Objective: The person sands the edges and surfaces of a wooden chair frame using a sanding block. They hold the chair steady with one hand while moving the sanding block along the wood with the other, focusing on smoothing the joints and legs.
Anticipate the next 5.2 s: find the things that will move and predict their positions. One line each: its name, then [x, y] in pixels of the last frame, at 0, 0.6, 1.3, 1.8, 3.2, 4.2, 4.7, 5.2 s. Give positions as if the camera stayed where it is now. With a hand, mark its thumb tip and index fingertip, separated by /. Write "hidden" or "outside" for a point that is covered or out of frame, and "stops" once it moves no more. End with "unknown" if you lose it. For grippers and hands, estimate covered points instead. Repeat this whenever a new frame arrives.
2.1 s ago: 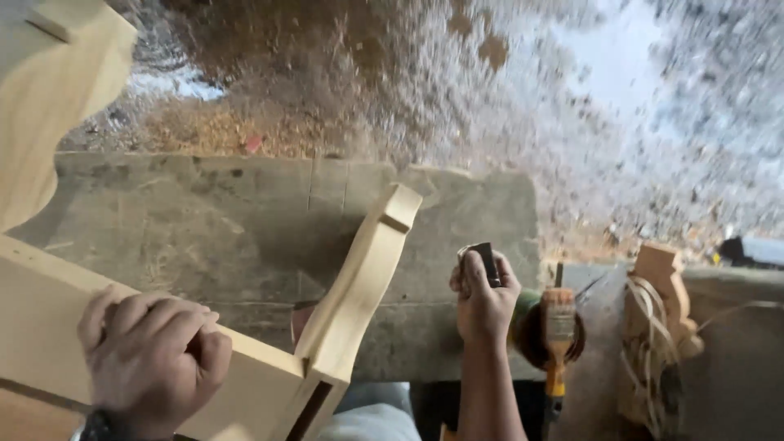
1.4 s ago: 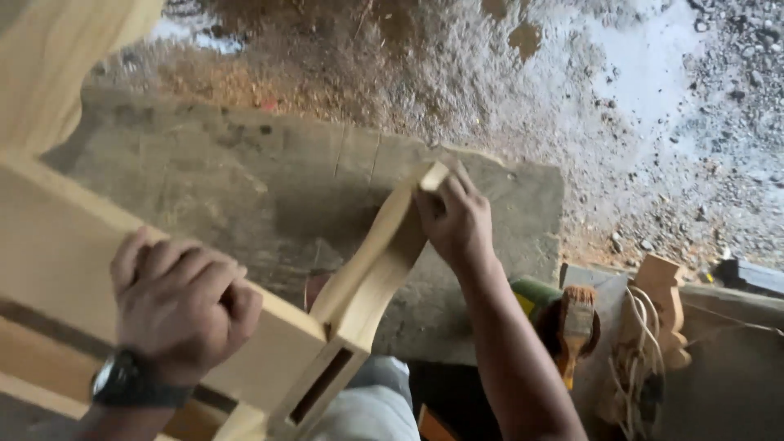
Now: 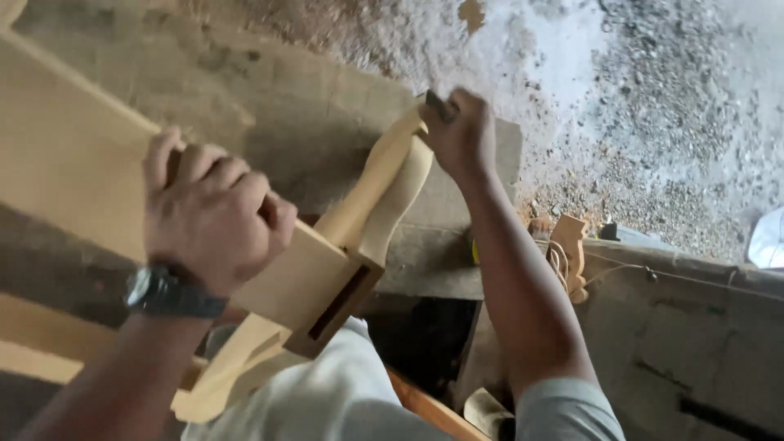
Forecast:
folded dark sandpaper: [439, 108] [413, 100] [428, 121] [490, 184] [439, 138] [439, 145] [433, 138] [454, 148]
left hand: [276, 188]/[256, 196] [273, 184]/[252, 194] [275, 190]/[255, 198] [274, 188]/[258, 211] [271, 171]/[260, 199] [272, 180]/[256, 199] stops
right hand: [424, 108]/[451, 125] [409, 96]/[422, 112] [416, 116]/[435, 132] [474, 177]/[479, 179] [426, 135]/[441, 145] [433, 140]/[444, 150] [419, 125]/[429, 137] [438, 143]/[443, 150]

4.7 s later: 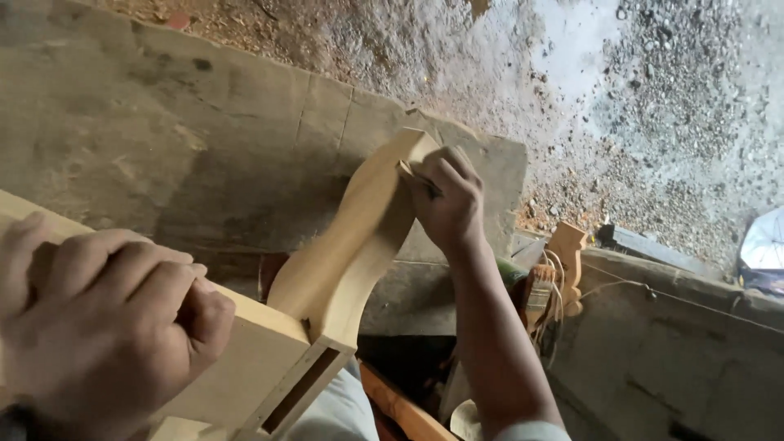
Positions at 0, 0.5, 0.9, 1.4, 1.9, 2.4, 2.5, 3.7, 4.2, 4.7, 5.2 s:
folded dark sandpaper: [419, 180] [445, 191] [437, 185] [415, 153] [414, 137] [441, 311] [440, 329] [373, 294] [382, 325] [386, 265] [406, 240]
left hand: [188, 266]/[180, 293] [191, 268]/[179, 293] [188, 269]/[175, 292] [187, 268]/[168, 306] [181, 267]/[170, 302] [283, 336]/[301, 319] [351, 400]/[365, 339] [298, 366]/[293, 338] [292, 365]/[290, 336] [290, 367]/[290, 340] [290, 372]/[288, 341]
right hand: [402, 165]/[415, 178] [425, 184]/[432, 191] [408, 180]/[424, 187] [397, 147]/[413, 168] [388, 133]/[406, 152] [438, 319]/[436, 307] [436, 343]/[433, 334] [380, 278]/[390, 300] [370, 310]/[380, 339] [382, 251]/[402, 260] [412, 224]/[405, 244]

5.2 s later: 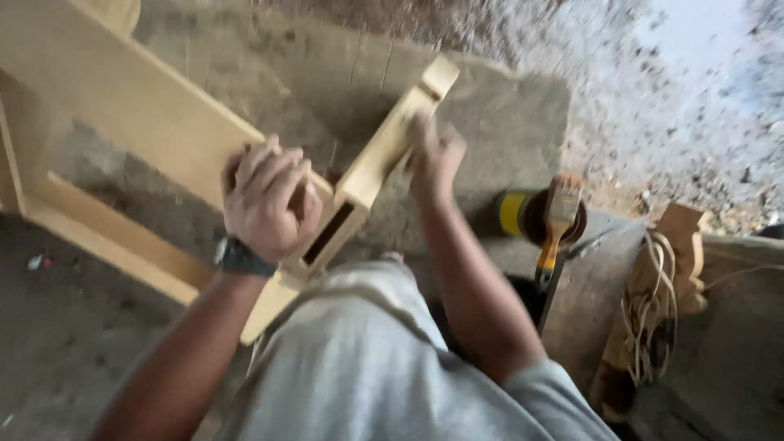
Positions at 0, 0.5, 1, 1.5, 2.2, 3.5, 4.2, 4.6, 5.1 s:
folded dark sandpaper: [416, 132] [383, 177] [436, 107] [423, 107] [414, 148] [401, 104] [418, 91] [417, 98] [412, 126]
left hand: [310, 185]/[309, 164] [303, 184]/[306, 166] [311, 181]/[312, 162] [303, 180]/[306, 164] [296, 186]/[297, 168] [292, 188]/[287, 179] stops
right hand: [418, 115]/[417, 138] [376, 164]/[379, 188] [442, 97]/[444, 121] [430, 92]/[440, 120] [414, 154]/[411, 162] [389, 172]/[378, 170] [417, 98]/[409, 91] [417, 104]/[407, 95] [410, 132]/[400, 133]

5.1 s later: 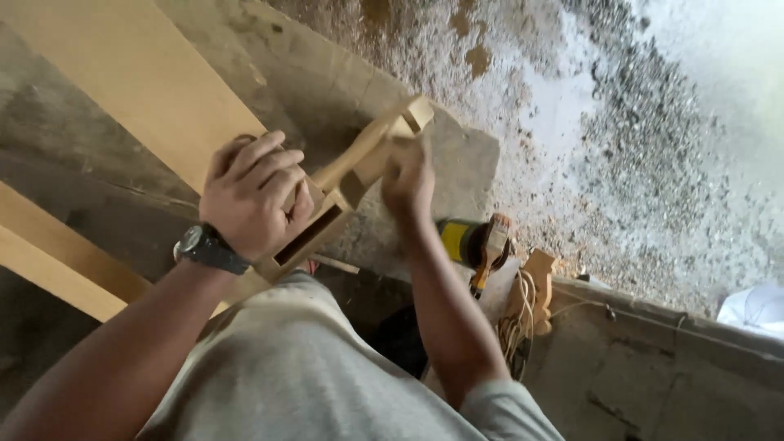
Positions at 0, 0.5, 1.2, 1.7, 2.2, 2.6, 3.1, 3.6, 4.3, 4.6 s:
folded dark sandpaper: [399, 149] [375, 171] [377, 173] [404, 163] [416, 150] [415, 145] [422, 146] [414, 160] [423, 141] [405, 169]
left hand: [301, 181]/[299, 178] [298, 178]/[296, 176] [303, 182]/[301, 176] [310, 183]/[311, 174] [311, 186]/[312, 179] [310, 185]/[311, 178] [312, 185]/[311, 181] [313, 185]/[314, 181] [313, 182]/[316, 178] [317, 179]/[318, 179]
right hand: [397, 154]/[386, 153] [378, 180]/[365, 179] [373, 180]/[365, 180] [403, 158]/[396, 162] [415, 148]/[410, 152] [412, 140]/[404, 154] [421, 142]/[412, 152] [416, 157]/[409, 153] [421, 137]/[415, 139] [408, 168]/[401, 171]

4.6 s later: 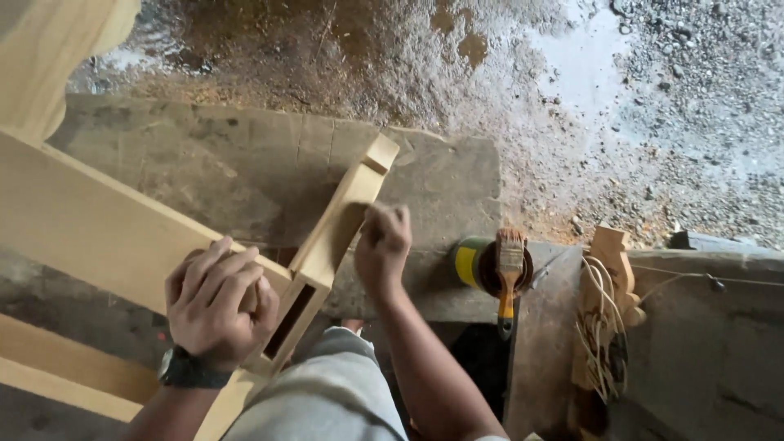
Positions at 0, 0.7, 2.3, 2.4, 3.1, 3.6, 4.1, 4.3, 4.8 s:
folded dark sandpaper: [374, 218] [377, 218] [380, 269] [389, 255] [348, 287] [352, 300] [362, 282] [373, 281] [382, 274]
left hand: [257, 275]/[260, 273] [265, 252]/[268, 258] [329, 299]/[289, 328] [280, 302]/[288, 318] [322, 294]/[320, 299] [329, 305]/[344, 307] [351, 283]/[323, 307] [365, 271]/[358, 297] [387, 286]/[374, 287]
right hand: [378, 216]/[369, 222] [378, 228]/[378, 215] [388, 270]/[375, 259] [385, 249]/[384, 252] [372, 279]/[366, 261] [370, 296]/[363, 282] [379, 279]/[379, 294] [388, 271]/[391, 289] [393, 282]/[380, 271]

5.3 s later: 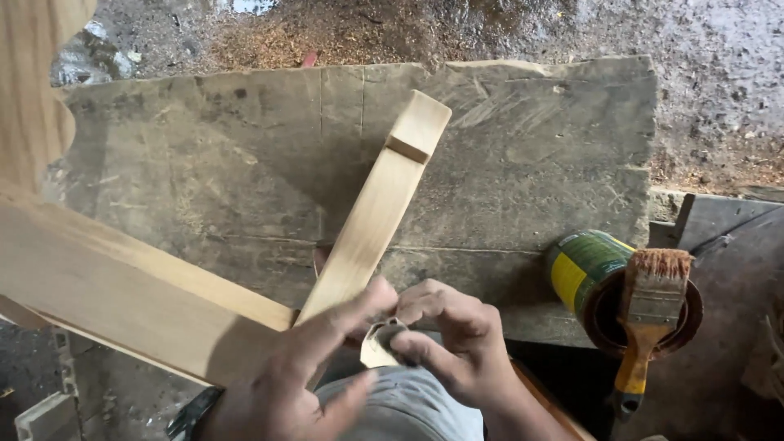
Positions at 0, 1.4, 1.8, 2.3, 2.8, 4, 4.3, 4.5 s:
folded dark sandpaper: [385, 344] [403, 362] [395, 343] [451, 239] [429, 164] [428, 156] [424, 159] [428, 163]
left hand: [372, 372]/[383, 286] [374, 426]/[407, 322] [384, 335]/[376, 352] [312, 285]/[310, 259] [325, 289]/[313, 315] [323, 293]/[318, 296] [326, 294]/[321, 297] [323, 292]/[318, 302]
right hand: [396, 338]/[403, 330] [417, 362]/[434, 355] [412, 380]/[401, 340] [460, 237]/[454, 237] [432, 164]/[443, 196] [437, 160]/[429, 169] [434, 158]/[449, 187] [437, 166]/[429, 175]

